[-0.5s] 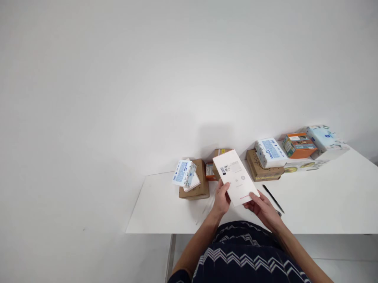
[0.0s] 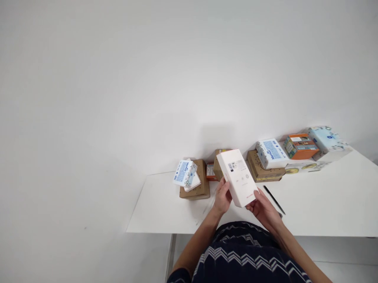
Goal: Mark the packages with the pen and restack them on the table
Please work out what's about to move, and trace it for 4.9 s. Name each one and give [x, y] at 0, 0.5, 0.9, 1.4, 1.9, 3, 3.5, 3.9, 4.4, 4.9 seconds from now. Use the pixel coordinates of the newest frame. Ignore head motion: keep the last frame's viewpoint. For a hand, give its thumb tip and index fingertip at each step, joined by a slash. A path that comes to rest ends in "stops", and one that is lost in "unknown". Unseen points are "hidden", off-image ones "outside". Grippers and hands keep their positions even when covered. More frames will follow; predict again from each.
black pen: [274, 200] [274, 200] [274, 200] [274, 200] [274, 200] [274, 200] [272, 194] [274, 184] [272, 193] [270, 195]
white power bank box: [238, 178] [236, 182] [227, 180] [224, 184] [224, 184] hidden [229, 183] [231, 184] [239, 190] [240, 191]
left hand: [229, 182]/[231, 176] [226, 179]/[224, 173] [221, 175]/[217, 171] [210, 177]/[228, 177] [210, 178]/[228, 177] unknown
right hand: [253, 191]/[249, 187] [242, 198]/[240, 205] [247, 194]/[243, 187] [242, 199]/[237, 193] [241, 199]/[236, 193] [245, 207]/[243, 185] [277, 199]/[276, 201] [269, 187]/[272, 189] [253, 191]/[253, 190] [249, 191]/[244, 190]

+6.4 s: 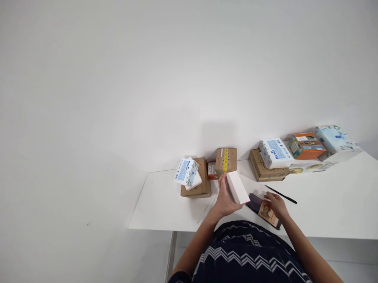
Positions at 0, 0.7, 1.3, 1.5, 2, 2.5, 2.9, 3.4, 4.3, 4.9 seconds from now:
smartphone: [264, 211] [261, 209] [246, 207] [241, 208] [241, 208] [256, 206] [278, 204] [269, 210] [292, 221] [292, 221]
white power bank box: [237, 188] [222, 179] hidden hidden hidden [225, 180] [221, 170] [226, 155] stops
blue and white tissue pack: [276, 153] [276, 153] [276, 153] [276, 153] [276, 153] [276, 153] [276, 153] [276, 153] [278, 156] [245, 185]
left hand: [247, 205]/[226, 173] [233, 193]/[212, 169] unknown
right hand: [265, 193]/[267, 195] [259, 209]/[257, 197] [251, 191]/[231, 196] [242, 189]/[223, 194] [243, 190]/[223, 196] [256, 190]/[237, 191] [272, 196]/[266, 190] [267, 216]/[261, 203] [285, 163]/[288, 157] [257, 183]/[247, 178]

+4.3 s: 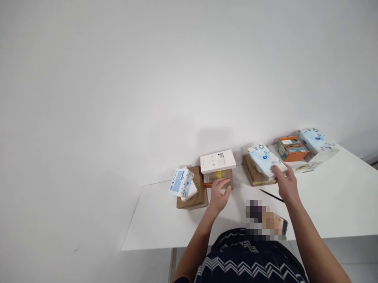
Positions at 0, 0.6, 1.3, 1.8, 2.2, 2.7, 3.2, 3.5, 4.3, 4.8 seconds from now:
blue and white tissue pack: [266, 160] [237, 192] [239, 187] [244, 192] [249, 185] [243, 186] [237, 186] [235, 189] [227, 185] [223, 182]
left hand: [229, 186]/[230, 180] [231, 196]/[211, 170] [240, 204]/[221, 176] [244, 204]/[238, 178] [242, 204]/[224, 172] [243, 203]/[235, 185] [241, 200]/[231, 183] [239, 197]/[227, 180] [231, 195]/[220, 183] [228, 192]/[217, 180]
right hand: [273, 167]/[276, 161] [249, 189]/[240, 185] [256, 198]/[261, 178] [244, 195]/[245, 181] [265, 183]/[259, 180] [252, 187]/[243, 185] [244, 191]/[236, 193] [242, 193]/[236, 195] [276, 200]/[274, 200] [274, 194]/[273, 186]

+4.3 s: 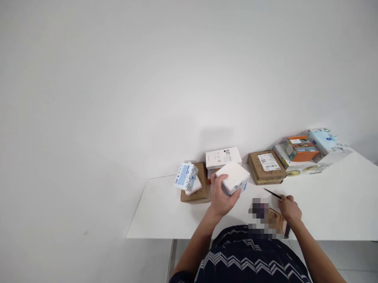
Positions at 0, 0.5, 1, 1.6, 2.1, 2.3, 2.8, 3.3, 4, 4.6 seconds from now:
smartphone: [270, 219] [270, 219] [270, 219] [270, 219] [270, 219] [270, 219] [270, 219] [270, 219] [263, 211] [234, 167]
black pen: [277, 195] [281, 194] [288, 187] [275, 192] [273, 190] [272, 190] [298, 188] [291, 200] stops
blue and white tissue pack: [233, 178] [229, 176] [239, 180] [240, 184] [240, 184] [240, 184] [232, 179] [229, 179] [222, 183] [224, 188]
left hand: [237, 189]/[227, 176] [235, 186]/[224, 174] [242, 193]/[235, 179] [244, 197]/[240, 184] [241, 197]/[240, 185] [241, 197]/[240, 185] [235, 191]/[228, 179] [234, 190]/[224, 178] [227, 191]/[217, 181] [231, 200]/[225, 190]
right hand: [280, 198]/[278, 198] [280, 192]/[279, 184] [284, 177]/[271, 174] [249, 181]/[247, 182] [248, 180]/[248, 184] [248, 180]/[248, 184] [279, 178]/[277, 179] [279, 197]/[279, 203] [266, 218]/[264, 205] [251, 196]/[233, 199]

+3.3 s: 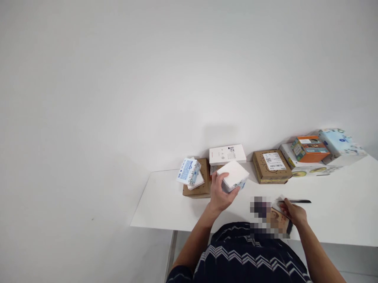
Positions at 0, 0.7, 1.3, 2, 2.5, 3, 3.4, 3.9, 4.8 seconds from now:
smartphone: [272, 217] [267, 210] [249, 166] [171, 170] [205, 189] [252, 208] [256, 206] [260, 208] [260, 208]
blue and white tissue pack: [233, 176] [225, 180] [227, 184] [220, 183] [216, 183] [222, 190] [230, 186] [225, 184] [224, 184]
left hand: [237, 188]/[228, 175] [229, 188]/[220, 178] [233, 197]/[228, 187] unknown
right hand: [282, 197]/[282, 203] [267, 217]/[265, 205] [255, 194]/[236, 197] [226, 185]/[210, 186] [242, 192]/[229, 190] [258, 214]/[260, 203] [261, 214]/[259, 201] [268, 179]/[285, 172] [260, 175]/[274, 167]

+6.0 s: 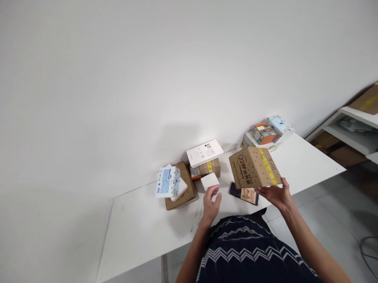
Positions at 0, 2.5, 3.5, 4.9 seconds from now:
black pen: [262, 175] [262, 175] [262, 175] [265, 194]
flat brown cardboard box with shipping label: [255, 167] [232, 183] [208, 182] [234, 200]
left hand: [220, 193]/[219, 186] [213, 197]/[214, 176] [183, 184]/[190, 177] [210, 195]/[211, 183]
right hand: [280, 176]/[259, 175] [258, 180]/[244, 183] [251, 190]/[251, 189] [241, 187]/[231, 186]

